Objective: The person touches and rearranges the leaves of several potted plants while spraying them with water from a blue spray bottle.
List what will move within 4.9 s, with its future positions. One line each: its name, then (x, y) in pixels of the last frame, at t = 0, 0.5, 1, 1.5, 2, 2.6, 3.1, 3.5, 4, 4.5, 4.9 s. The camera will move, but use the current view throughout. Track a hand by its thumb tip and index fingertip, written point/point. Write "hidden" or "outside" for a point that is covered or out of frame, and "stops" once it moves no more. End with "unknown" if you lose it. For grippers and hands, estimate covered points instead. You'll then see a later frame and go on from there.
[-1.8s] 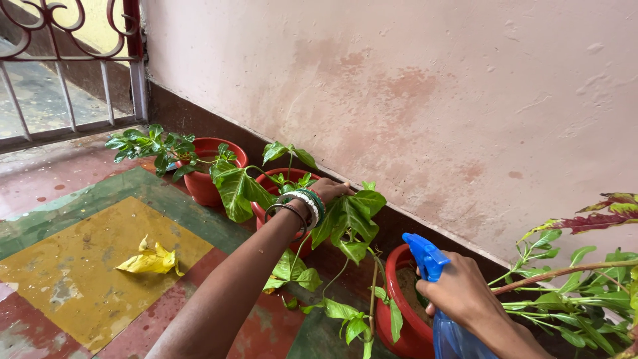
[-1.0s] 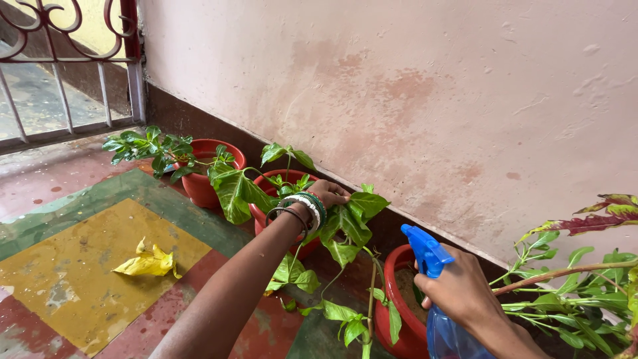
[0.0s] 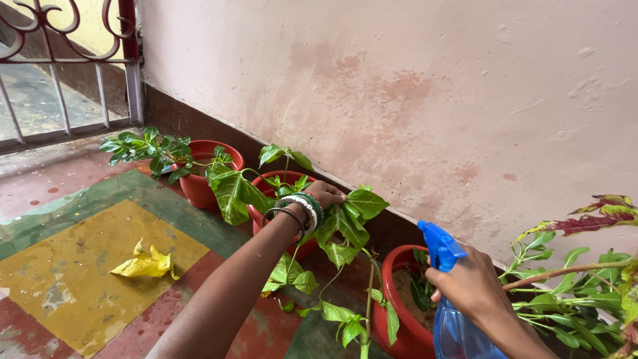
blue spray bottle: (457, 312) (459, 315) (454, 315) (451, 327) (448, 334) (440, 337) (438, 338) (437, 339) (432, 322) (429, 314) (433, 319)
broad-leaved vine plant: (343, 222) (343, 222) (343, 223) (343, 221) (343, 222) (345, 223) (346, 222) (345, 222) (340, 227) (343, 235) (343, 238)
left hand: (346, 199)/(343, 200) (345, 198)/(342, 200) (346, 201)/(345, 201) (349, 204)/(347, 196) (348, 204)/(347, 196) (350, 205)/(349, 197) (351, 205)/(349, 197) (351, 205)/(349, 197) (350, 201)/(348, 199) (329, 212)/(338, 208) (346, 220)/(365, 217)
right hand: (428, 268)/(435, 264) (430, 273)/(435, 271) (423, 276)/(425, 273) (418, 292)/(423, 290) (414, 302)/(420, 303) (409, 303)/(416, 305) (407, 303)/(418, 305) (405, 307)/(417, 312) (407, 300)/(412, 305) (402, 293)/(404, 293) (411, 283)/(410, 277)

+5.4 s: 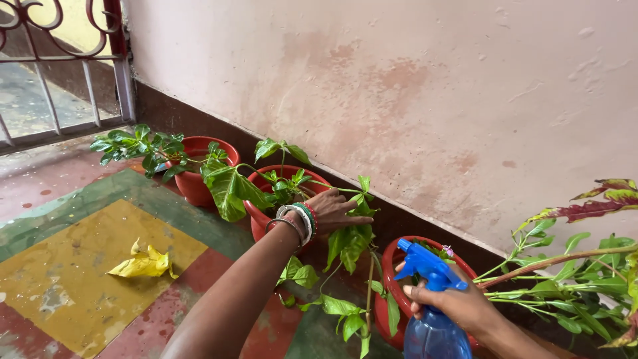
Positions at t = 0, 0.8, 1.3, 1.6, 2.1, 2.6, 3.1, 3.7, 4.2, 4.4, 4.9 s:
blue spray bottle: (435, 315) (406, 280) (394, 233) (395, 233) (398, 232) (398, 230) (428, 218) (423, 223) (418, 220) stops
broad-leaved vine plant: (347, 233) (337, 181) (330, 168) (321, 160) (319, 153) (324, 156) stops
left hand: (342, 219)/(375, 219) (331, 181)/(334, 183) (320, 167)/(321, 174) (312, 159)/(312, 171) (310, 152)/(309, 170) (313, 152)/(309, 167) stops
right hand: (406, 286)/(402, 274) (380, 245)/(378, 239) (359, 185)/(362, 184) (359, 190)/(357, 190) (354, 176)/(366, 192) (358, 171)/(365, 190) (392, 153)/(389, 167) (387, 165)/(390, 188) (381, 160)/(385, 183) (384, 162)/(388, 183) (385, 160)/(388, 178)

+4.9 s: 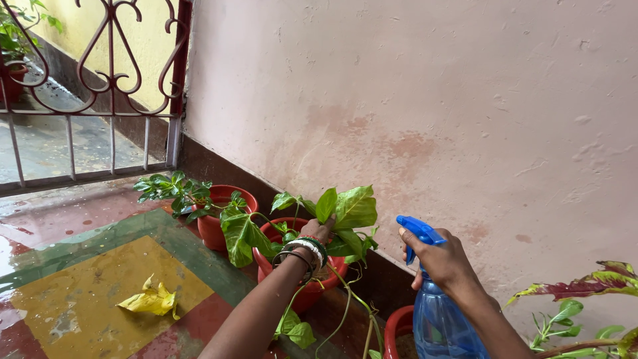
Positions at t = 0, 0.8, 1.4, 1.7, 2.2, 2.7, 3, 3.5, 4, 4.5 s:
blue spray bottle: (438, 297) (402, 296) (423, 309) (425, 309) (426, 309) (427, 311) (428, 311) (421, 312) (413, 310) (418, 311)
right hand: (400, 229)/(403, 249) (397, 232)/(388, 246) (401, 252)/(397, 263) (400, 255)/(397, 264) (401, 252)/(401, 265) (401, 254)/(402, 270) (402, 256)/(402, 272) (392, 256)/(393, 272) (384, 254)/(383, 266) (389, 253)/(388, 267)

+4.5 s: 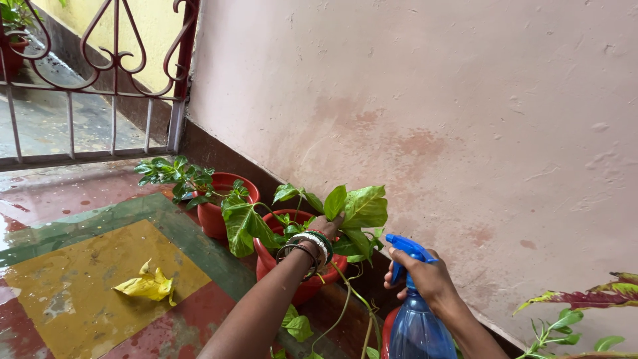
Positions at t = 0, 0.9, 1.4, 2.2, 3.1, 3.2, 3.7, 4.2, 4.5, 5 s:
blue spray bottle: (418, 309) (420, 306) (420, 304) (418, 300) (422, 291) (420, 288) (410, 279) (414, 283) (411, 287) (418, 291)
broad-leaved vine plant: (355, 221) (357, 222) (359, 230) (352, 238) (352, 238) (352, 237) (352, 236) (353, 239) (353, 241) (349, 243)
left hand: (343, 212)/(336, 227) (346, 214)/(341, 226) (350, 209)/(343, 197) (360, 223)/(352, 217) (361, 216)/(360, 221) (361, 215)/(360, 220) (358, 210)/(361, 214) (357, 212)/(360, 216) (360, 216)/(360, 219) (359, 216)/(346, 206)
right hand: (392, 249)/(390, 263) (394, 255)/(396, 270) (393, 255)/(394, 271) (388, 243)/(392, 268) (391, 235)/(398, 256) (392, 232)/(394, 251) (390, 231)/(390, 248) (394, 233)/(395, 255) (385, 236)/(389, 263) (393, 238)/(396, 264)

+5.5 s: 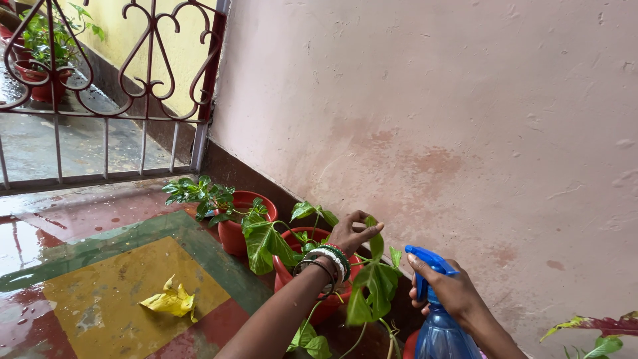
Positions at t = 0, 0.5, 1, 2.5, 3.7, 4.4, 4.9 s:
blue spray bottle: (440, 315) (435, 317) (425, 319) (426, 326) (443, 348) (445, 324) (456, 340)
broad-leaved vine plant: (369, 274) (363, 282) (365, 279) (360, 277) (365, 289) (360, 296) (352, 298)
left hand: (381, 228)/(372, 222) (368, 231)/(377, 211) (368, 225)/(381, 210) (361, 207)/(377, 206) (380, 215)/(394, 219) (363, 243)/(368, 242) (334, 280)/(330, 278)
right hand: (412, 255)/(414, 281) (404, 257)/(405, 281) (398, 262)/(396, 286) (401, 267)/(400, 291) (443, 289)/(450, 308) (441, 287)/(457, 284) (459, 322)/(462, 319)

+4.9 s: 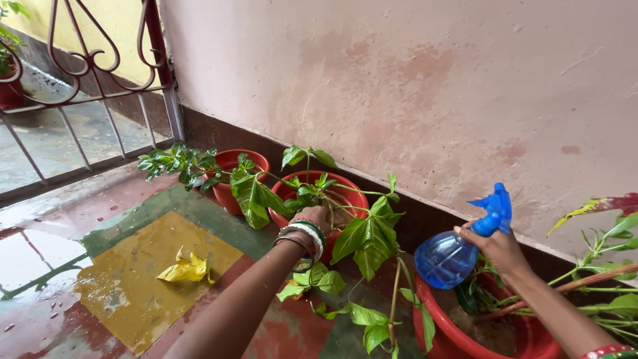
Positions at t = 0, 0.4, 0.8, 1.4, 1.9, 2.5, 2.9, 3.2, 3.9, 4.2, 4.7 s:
blue spray bottle: (459, 247) (463, 252) (453, 248) (428, 256) (412, 288) (401, 281) (394, 277) (392, 279) (398, 280) (400, 280) (407, 282)
broad-leaved vine plant: (351, 231) (357, 234) (355, 234) (350, 240) (346, 241) (342, 233) stops
left hand: (329, 218)/(325, 218) (328, 249)/(320, 235) (323, 250)/(317, 240) (323, 239)/(318, 231) (322, 239)/(321, 233) (346, 232)/(350, 232) (339, 230)/(339, 234) (332, 230)/(335, 232) stops
right hand: (459, 231)/(463, 227) (460, 238)/(468, 213) (445, 234)/(454, 206) (408, 236)/(397, 205) (370, 262)/(377, 251) (359, 258)/(364, 249) (356, 254)/(365, 246) (356, 257)/(364, 249) (362, 260)/(371, 253) (362, 260)/(371, 252) (372, 264)/(379, 259)

